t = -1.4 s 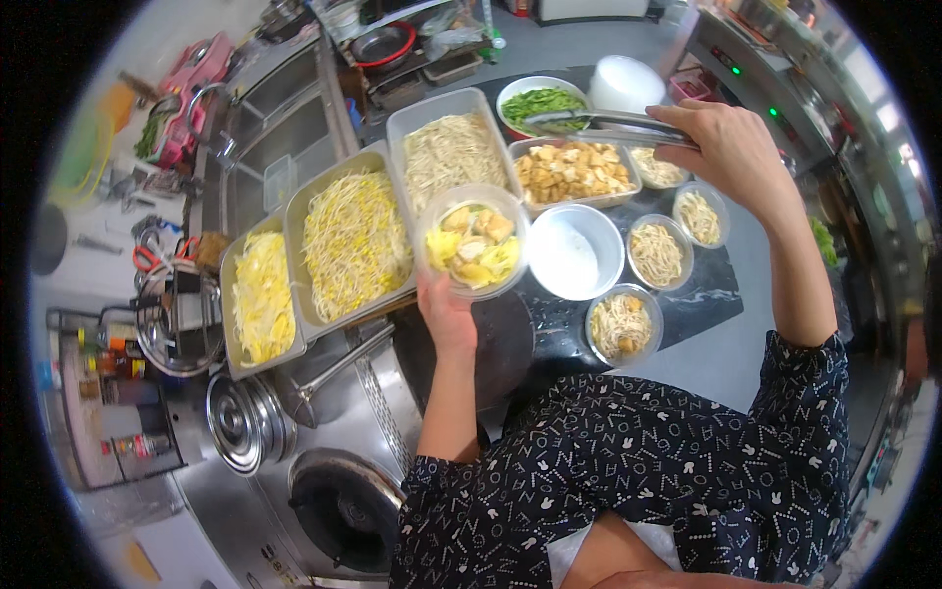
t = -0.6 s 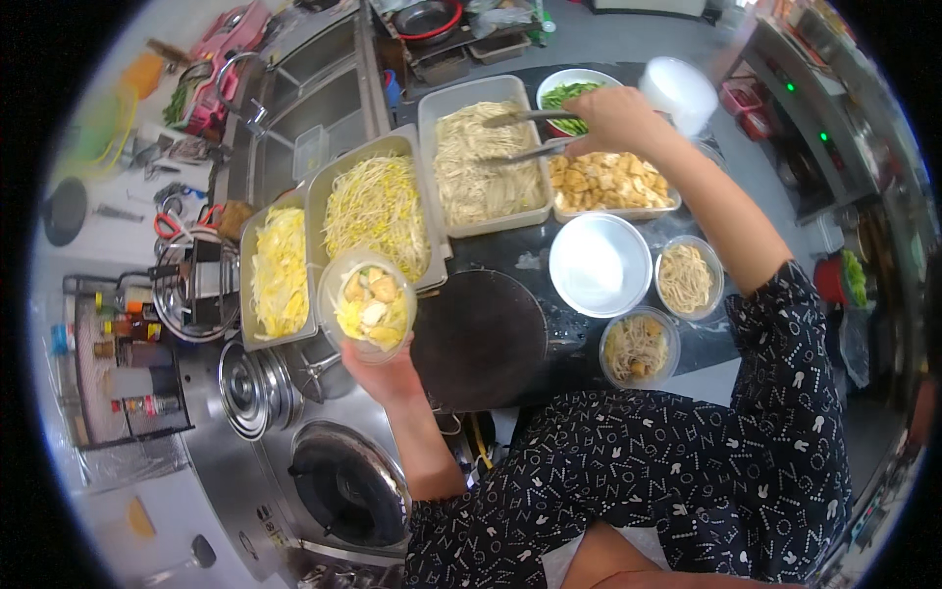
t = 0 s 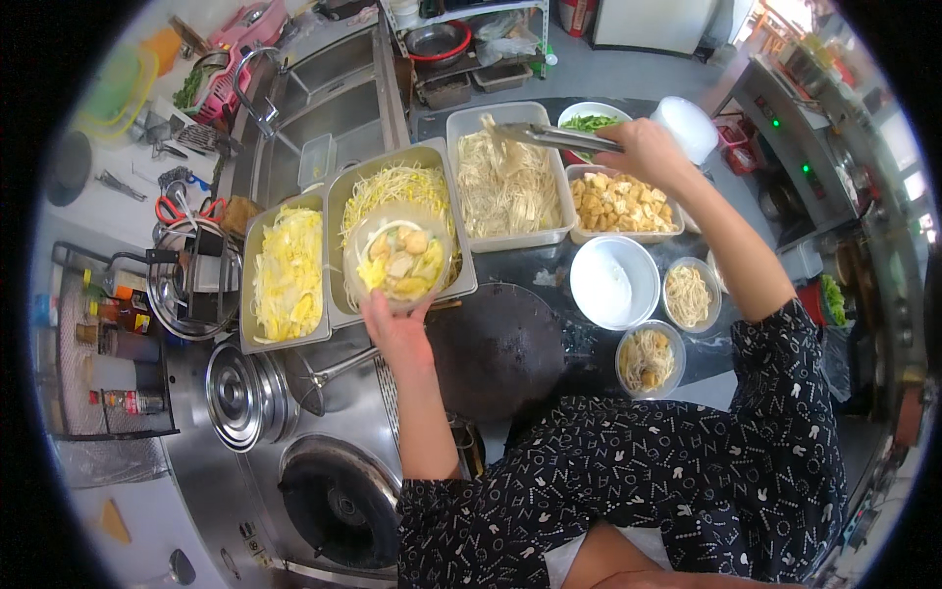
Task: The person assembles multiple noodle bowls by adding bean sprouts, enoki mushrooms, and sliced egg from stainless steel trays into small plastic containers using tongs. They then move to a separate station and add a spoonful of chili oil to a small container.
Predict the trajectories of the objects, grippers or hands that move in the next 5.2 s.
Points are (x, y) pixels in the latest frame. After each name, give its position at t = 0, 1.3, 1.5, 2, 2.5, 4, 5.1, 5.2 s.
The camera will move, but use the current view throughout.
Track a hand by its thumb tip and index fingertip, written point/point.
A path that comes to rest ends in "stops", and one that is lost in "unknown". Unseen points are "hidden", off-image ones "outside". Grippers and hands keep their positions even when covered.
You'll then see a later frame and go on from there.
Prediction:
metal tongs with red grips: (567, 138) (664, 231) (641, 185) (444, 88) (538, 151) (566, 159) (505, 182) (506, 193)
clear round plastic container: (397, 256) (375, 255) (346, 288) (317, 358) (371, 280) (396, 251) (435, 229) (452, 229)
empty white bowl: (614, 281) (606, 275) (576, 239) (368, 127) (356, 137) stops
left hand: (374, 291)/(369, 273) (343, 290)/(351, 268) (325, 329)/(332, 306) (310, 403)/(313, 376) (356, 311)/(360, 287) (363, 283)/(375, 263) (408, 253)/(414, 232) (419, 252)/(425, 232)
right hand: (599, 161)/(600, 140) (694, 235)/(700, 227) (675, 185)/(683, 182) (432, 94)/(467, 90) (581, 166)/(574, 129) (586, 176)/(594, 158) (543, 202)/(549, 165) (549, 211)/(559, 175)

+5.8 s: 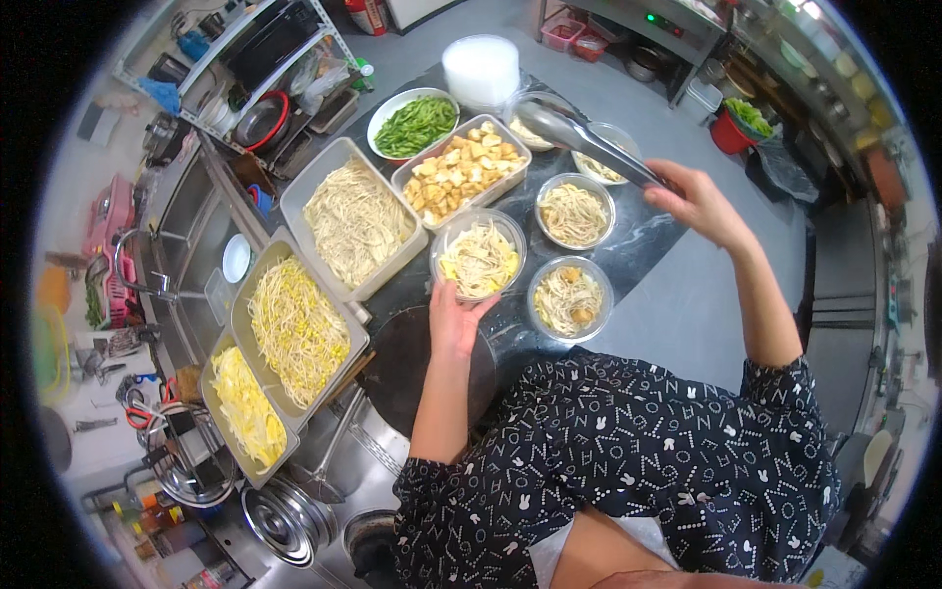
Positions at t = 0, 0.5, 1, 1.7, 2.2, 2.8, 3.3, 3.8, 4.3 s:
metal tongs with red grips: (601, 149) (596, 225) (617, 213) (696, 235) (636, 209) (315, 305) (316, 288) (247, 286) (256, 360)
clear round plastic container: hidden hidden hidden (456, 83) (314, 39) (289, 560) (289, 504) (273, 437) (278, 391)
left hand: (453, 276)/(453, 258) (487, 310)/(480, 304) (503, 315)/(498, 302) (428, 76)/(406, 91) (283, 79)/(257, 50) (309, 582)/(291, 564) (298, 541)/(292, 524) (271, 473)/(264, 465) (263, 438)/(264, 415)
right hand: (648, 197)/(644, 175) (625, 252)/(624, 211) (649, 241)/(648, 204) (704, 272)/(719, 233) (661, 256)/(665, 210) (347, 307)/(303, 265) (342, 283)/(319, 262) (279, 282)/(261, 243) (285, 349)/(264, 318)

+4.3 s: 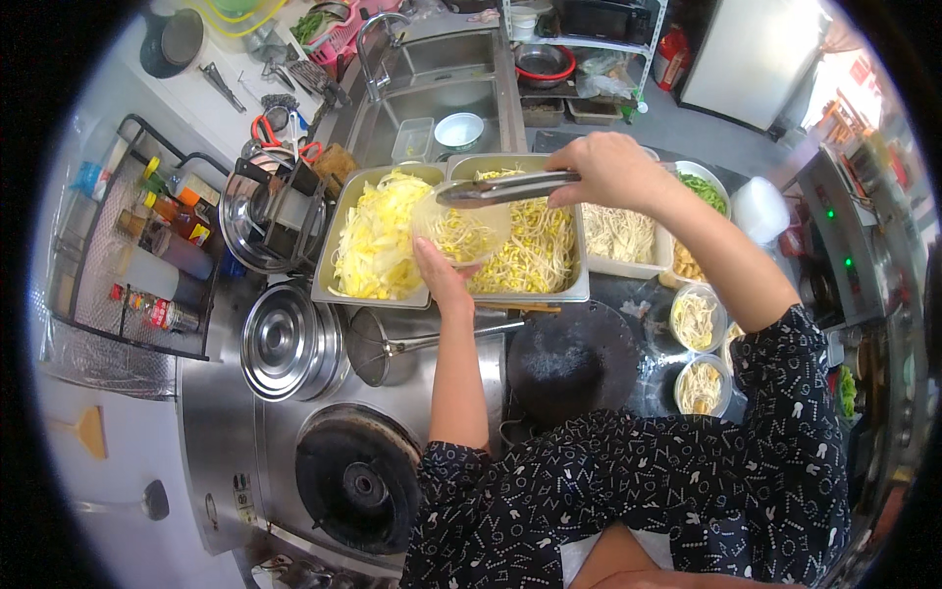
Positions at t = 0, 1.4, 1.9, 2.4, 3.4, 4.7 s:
metal tongs with red grips: (518, 187) (600, 187) (739, 234) (709, 191) (725, 212) (560, 430)
clear round plastic container: (461, 225) (450, 257) (500, 251) (547, 251) (631, 171) (568, 506)
left hand: (414, 240)/(418, 228) (401, 267)/(423, 250) (447, 260)/(470, 242) (507, 245)/(522, 232) (603, 158)/(597, 159) (521, 566)/(507, 529)
right hand: (558, 207)/(558, 173) (629, 212)/(637, 169) (760, 260)/(771, 239) (715, 212)/(728, 197) (734, 228)/(745, 215) (588, 464)/(556, 440)

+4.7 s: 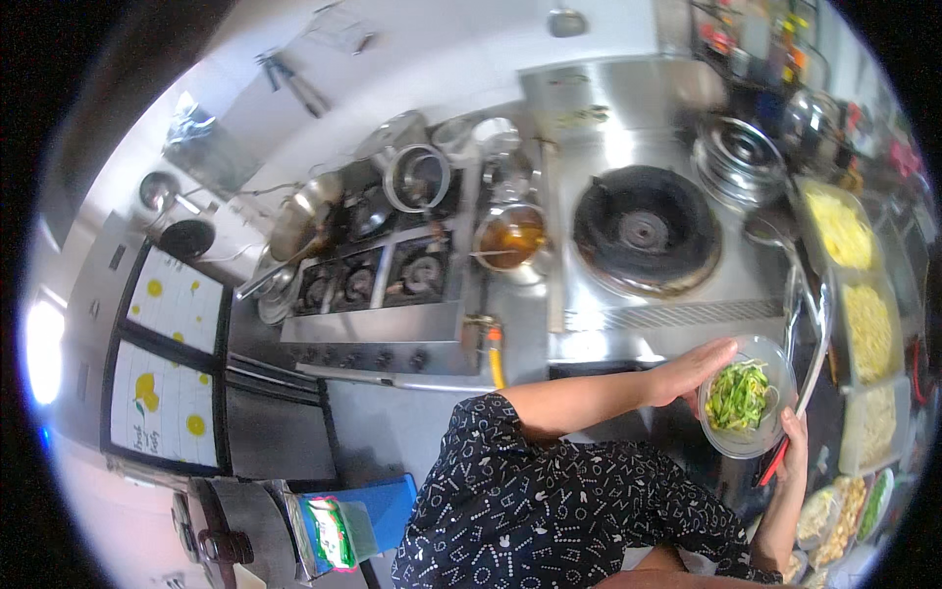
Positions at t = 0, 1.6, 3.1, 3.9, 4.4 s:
metal tongs with red grips: (802, 375) (759, 309) (887, 248) (891, 211) (882, 240)
clear round plastic container: (746, 396) (692, 309) (805, 195) (837, 202) (843, 216)
left hand: (729, 340)/(736, 333) (296, 11)/outside (790, 169)/(786, 176) (818, 168)/(817, 185) (826, 184)/(833, 203)
right hand: (781, 408)/(776, 384) (736, 319)/(728, 331) (892, 272)/(899, 264) (900, 238)/(908, 236) (889, 267)/(898, 260)

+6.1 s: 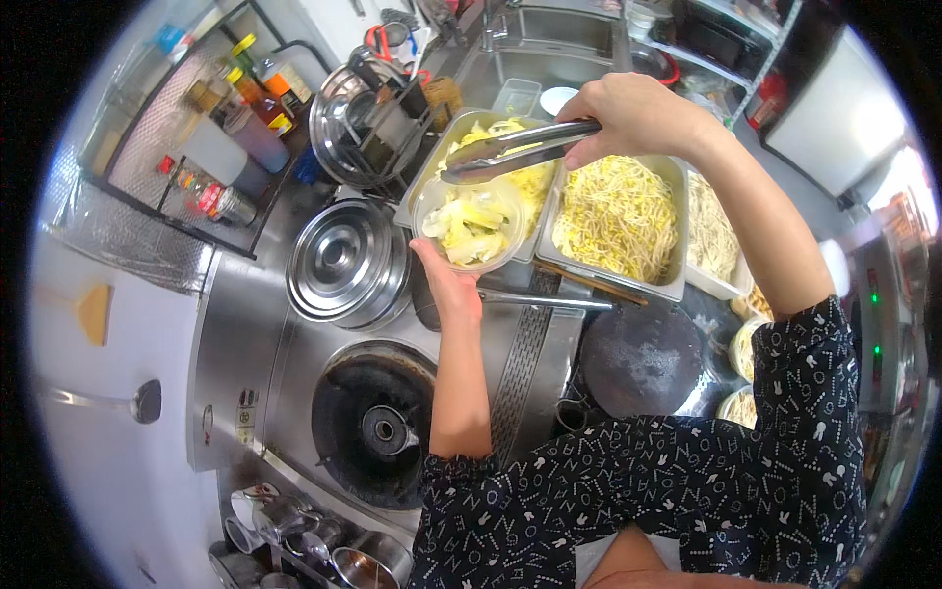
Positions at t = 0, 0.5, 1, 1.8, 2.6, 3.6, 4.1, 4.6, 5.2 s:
metal tongs with red grips: (523, 149) (708, 231) (799, 251) (724, 224) (662, 196) (704, 135) (686, 196) (663, 170) (533, 164)
clear round plastic container: (468, 221) (627, 213) (659, 224) (632, 242) (522, 225) (553, 211) (586, 206) (540, 245) (410, 285)
left hand: (407, 240)/(433, 216) (582, 202)/(600, 194) (619, 213)/(632, 206) (588, 236)/(594, 220) (476, 243)/(491, 220) (507, 221)/(516, 206) (537, 210)/(543, 198) (490, 263)/(514, 236) (366, 324)/(382, 291)
right hand: (580, 158)/(578, 126) (745, 257)/(757, 229) (812, 276)/(819, 256) (748, 256)/(752, 216) (692, 219)/(701, 191) (753, 204)/(751, 169) (719, 233)/(723, 201) (696, 204)/(703, 168) (568, 177)/(570, 154)

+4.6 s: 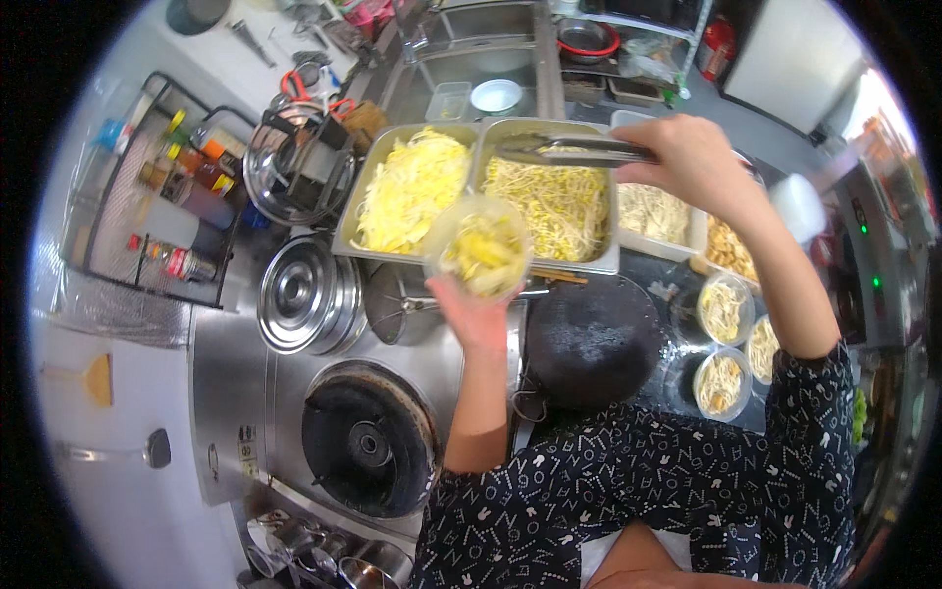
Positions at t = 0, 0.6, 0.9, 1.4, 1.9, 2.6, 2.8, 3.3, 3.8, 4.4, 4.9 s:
metal tongs with red grips: (581, 150) (461, 170) (456, 181) (457, 141) (455, 114) (436, 165) (432, 117) (672, 116) (777, 255) (782, 241) (814, 233)
clear round plastic container: (478, 249) (367, 305) (368, 303) (367, 273) (380, 243) (400, 227) (395, 238) (483, 203) (630, 214) (698, 222) (699, 226)
left hand: (428, 275)/(455, 244) (330, 347)/(345, 314) (332, 340)/(347, 309) (330, 306)/(345, 280) (342, 271)/(357, 257) (353, 260)/(377, 234) (362, 262)/(374, 244) (456, 211)/(462, 198) (598, 205)/(610, 202) (666, 205)/(671, 203) (658, 208)/(674, 207)
right hand: (622, 179)/(628, 139) (495, 176)/(497, 152) (491, 190)/(496, 161) (494, 152)/(501, 125) (490, 128)/(504, 101) (480, 176)/(491, 158) (484, 141)/(491, 129) (708, 165)/(713, 114) (792, 284)/(802, 262) (808, 278)/(813, 249) (833, 274)/(839, 245)

